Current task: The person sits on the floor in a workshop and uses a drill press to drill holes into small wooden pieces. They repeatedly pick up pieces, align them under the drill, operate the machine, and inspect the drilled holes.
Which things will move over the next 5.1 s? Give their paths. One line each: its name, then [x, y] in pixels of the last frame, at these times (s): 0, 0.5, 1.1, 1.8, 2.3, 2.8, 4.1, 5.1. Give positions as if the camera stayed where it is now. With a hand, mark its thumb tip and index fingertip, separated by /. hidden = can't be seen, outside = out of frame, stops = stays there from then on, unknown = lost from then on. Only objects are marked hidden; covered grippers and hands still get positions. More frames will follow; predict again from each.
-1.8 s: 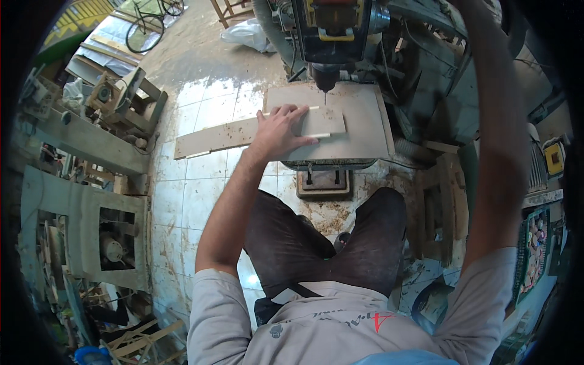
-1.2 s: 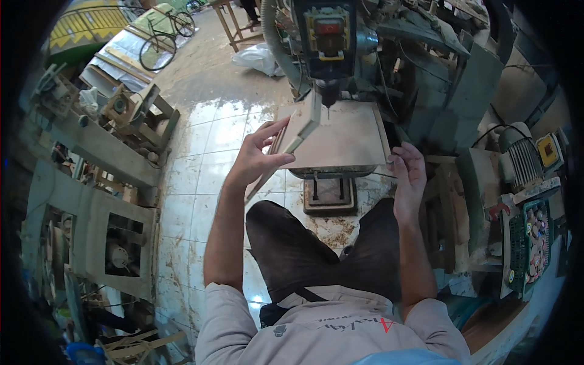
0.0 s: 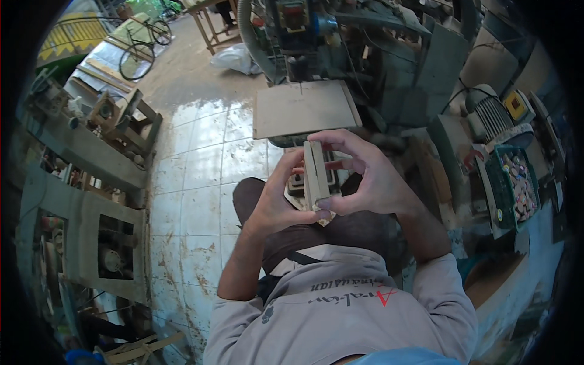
wooden drilling jig with edge stops: [310, 178] [321, 199] [330, 200] [329, 207] [270, 192] [222, 216] [235, 210] [234, 210]
curved tapered wooden slat: [321, 175] [331, 198] [338, 200] [343, 206] [370, 183] [401, 187] [385, 254] [387, 255]
left hand: [322, 215]/[309, 149] [329, 229]/[326, 174] [333, 233]/[329, 178] [329, 235]/[332, 179] [278, 212]/[252, 156] [167, 229]/[154, 195] [164, 209]/[163, 180] [161, 209]/[159, 178]
right hand: [323, 207]/[311, 139] [333, 224]/[326, 169] [335, 229]/[333, 175] [340, 234]/[336, 179] [394, 202]/[399, 140] [461, 176]/[464, 159] [398, 298]/[397, 296] [395, 292]/[409, 292]

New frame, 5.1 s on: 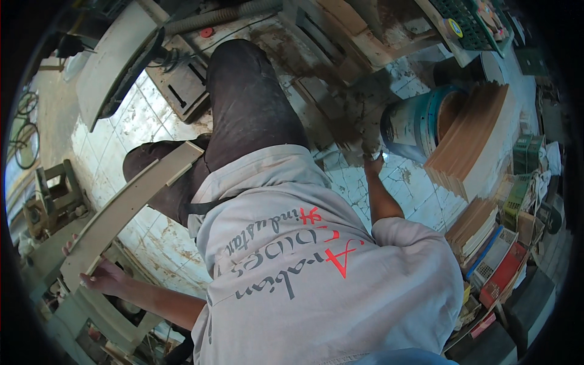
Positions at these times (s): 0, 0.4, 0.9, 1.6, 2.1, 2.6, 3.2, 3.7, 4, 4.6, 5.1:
wooden drilling jig with edge stops: [126, 204] [123, 209] [122, 208] [119, 228] [121, 214] [127, 188] [116, 215] [105, 219] [107, 213] [102, 227] [99, 227]
curved tapered wooden slat: [330, 117] [326, 112] [323, 111] [315, 101] [310, 101] [339, 123] [339, 123] hidden hidden hidden hidden
curved tapered wooden slat: hidden hidden hidden hidden hidden [509, 141] [483, 135] [481, 4] [97, 162] [83, 222] [84, 222]
left hand: [80, 274]/[67, 246] [77, 279]/[64, 252] [72, 278]/[60, 251] [74, 303]/[66, 287] [71, 279]/[60, 275] [72, 282]/[66, 275] [74, 302]/[55, 258] [77, 273]/[55, 206] [83, 251]/[69, 185] [77, 254]/[64, 174] [74, 254]/[63, 175]
right hand: [360, 154]/[377, 148] [343, 138]/[353, 125] [334, 139]/[347, 125] [318, 120]/[334, 103] [307, 108]/[326, 88] [466, 117]/[476, 108] [493, 133]/[504, 132] [448, 115]/[464, 52] [233, 171]/[199, 125] [210, 178]/[175, 153] [215, 180]/[178, 152]

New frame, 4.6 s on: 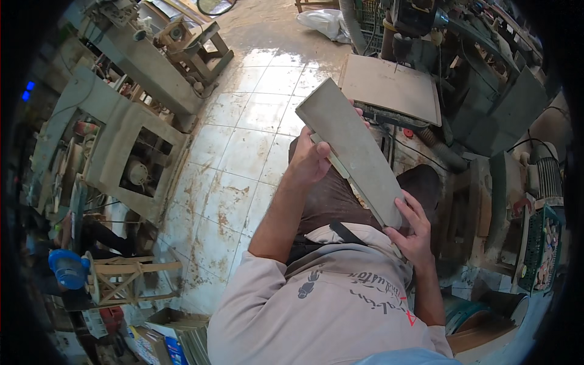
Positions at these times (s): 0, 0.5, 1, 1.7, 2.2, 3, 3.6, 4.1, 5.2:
wooden drilling jig with edge stops: [341, 168] [344, 166] [350, 169] [349, 177] [341, 182] [341, 200] [339, 195] [350, 163] [418, 132]
curved tapered wooden slat: [352, 151] [357, 154] [363, 153] [364, 170] [361, 177] [355, 192] [351, 190] [368, 154] [499, 142]
left hand: [321, 147]/[345, 99] [327, 145]/[348, 100] [329, 125]/[345, 100] [304, 117]/[312, 112] [305, 123]/[310, 113] [268, 138]/[285, 129] [285, 135]/[288, 128] [261, 118]/[294, 100] [418, 98]/[438, 94]
right hand: [385, 232]/[395, 201] [386, 236]/[396, 203] [387, 228]/[395, 197] [386, 239]/[394, 209] [380, 242]/[391, 215] [394, 248]/[394, 236] [392, 250]/[393, 240] [409, 234]/[406, 227] [534, 76]/[521, 39]

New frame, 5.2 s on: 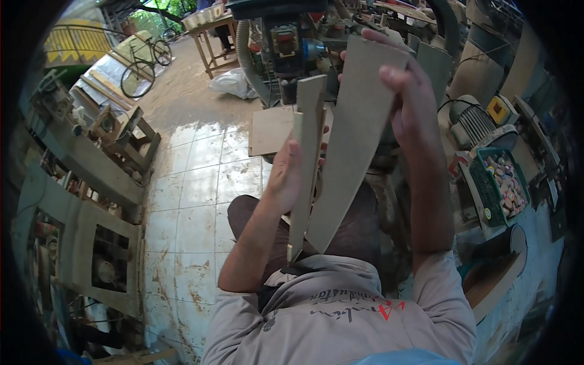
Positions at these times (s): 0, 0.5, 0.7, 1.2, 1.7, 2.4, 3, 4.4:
wooden drilling jig with edge stops: [306, 164] [303, 162] [300, 164] [269, 166] [246, 247] [253, 244] [255, 241] [262, 196]
curved tapered wooden slat: [354, 141] [355, 151] [356, 149] [362, 153] [392, 161] [411, 178] [370, 184] [420, 196]
left hand: [290, 140]/[317, 124] [271, 139]/[316, 126] [265, 139]/[312, 125] [223, 141]/[271, 119] [184, 238]/[197, 219] [195, 237]/[209, 220] [208, 231]/[226, 215] [221, 187]/[257, 164]
right hand: [380, 61]/[365, 34] [377, 54]/[355, 53] [385, 53]/[359, 53] [392, 66]/[364, 66] [419, 118]/[411, 90] [428, 135]/[428, 114] [409, 116]/[404, 107] [463, 97]/[461, 97]

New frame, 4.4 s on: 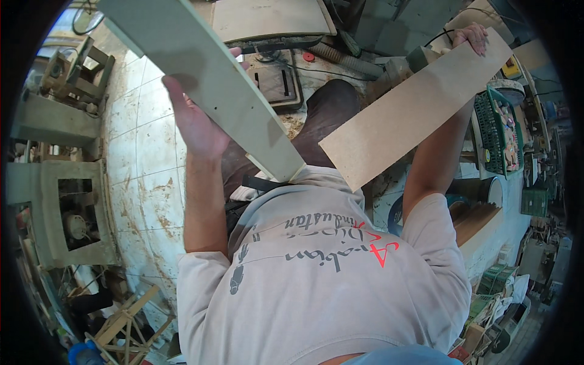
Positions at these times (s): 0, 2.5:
wooden drilling jig with edge stops: [219, 87] [331, 33]
left hand: [160, 83]/[213, 45] [285, 62]/[339, 69]

